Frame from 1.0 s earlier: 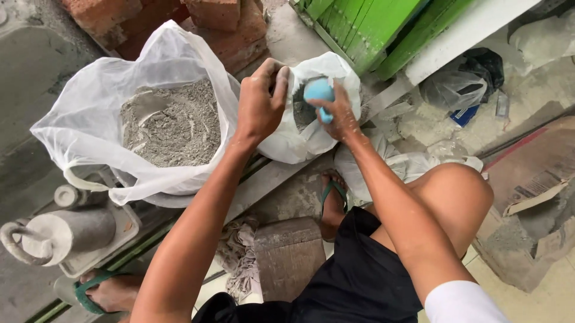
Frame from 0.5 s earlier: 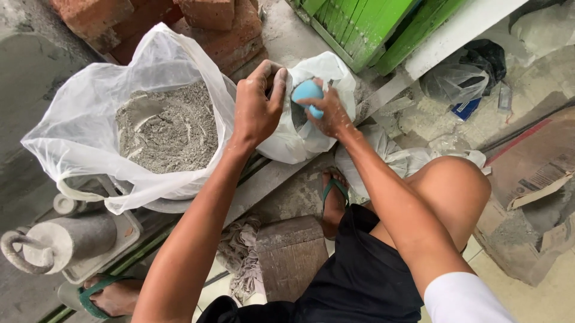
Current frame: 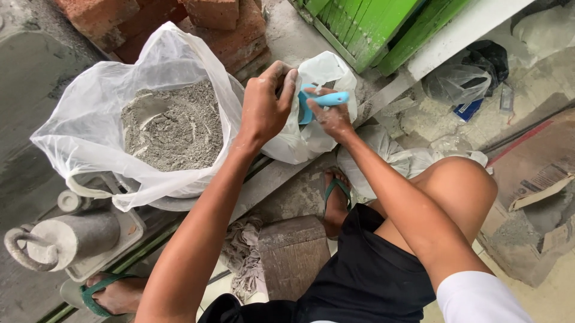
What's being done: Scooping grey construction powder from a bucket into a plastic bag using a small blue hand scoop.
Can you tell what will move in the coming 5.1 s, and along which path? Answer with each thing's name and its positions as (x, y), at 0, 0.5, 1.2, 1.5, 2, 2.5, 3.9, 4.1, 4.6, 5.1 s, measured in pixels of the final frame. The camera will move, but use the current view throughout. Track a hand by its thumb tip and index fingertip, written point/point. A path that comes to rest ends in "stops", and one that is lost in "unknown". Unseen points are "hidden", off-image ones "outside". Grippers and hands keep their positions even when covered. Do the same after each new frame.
blue plastic hand scoop: (313, 101) (317, 104) (368, 78) (396, 50) (295, 33) (191, 96) (168, 148) (169, 139) (187, 96) (379, 28)
small white plastic bag of powder: (307, 121) (304, 122) (311, 119) (292, 132) stops
large translucent plastic bag of powder: (148, 123) (148, 123) (148, 123) (148, 123) (164, 139) (155, 157) (183, 140) (187, 145) (161, 131) (161, 131)
left hand: (293, 72)/(296, 82) (290, 68)/(292, 76) (286, 64)/(286, 68) (276, 54)/(278, 42) (179, 137)/(164, 110) (166, 173)/(54, 101) (166, 36)/(156, 34) (170, 26)/(162, 36) (121, 135)/(69, 102) (240, 40)/(224, 48)
right hand: (301, 99)/(305, 93) (325, 97)/(325, 87) (403, 72)/(388, 75) (454, 51)/(418, 52) (363, 30)/(330, 14) (217, 74)/(204, 45) (198, 172)/(163, 153) (197, 163)/(163, 148) (224, 139)/(198, 130) (420, 37)/(435, 2)

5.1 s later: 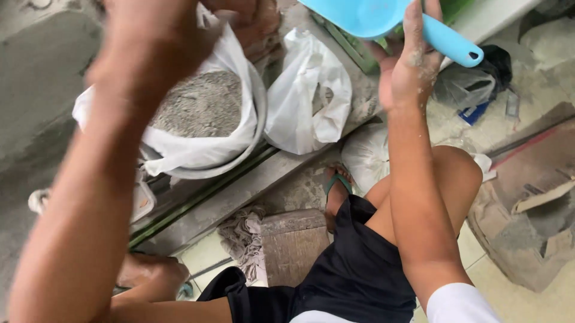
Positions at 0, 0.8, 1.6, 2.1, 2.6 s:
blue plastic hand scoop: (377, 13) (438, 5) (481, 6) (373, 88) (323, 75)
small white plastic bag of powder: (307, 94) (307, 98) (337, 98) (315, 99) (321, 88)
left hand: (254, 16)/(240, 22) (352, 77)/(335, 81) (362, 59)/(360, 41) (312, 62)/(308, 64) (303, 40)/(309, 54)
right hand: (413, 20)/outside (472, 14)/outside (531, 16)/outside (381, 98)/(375, 76) (327, 90)/(323, 73)

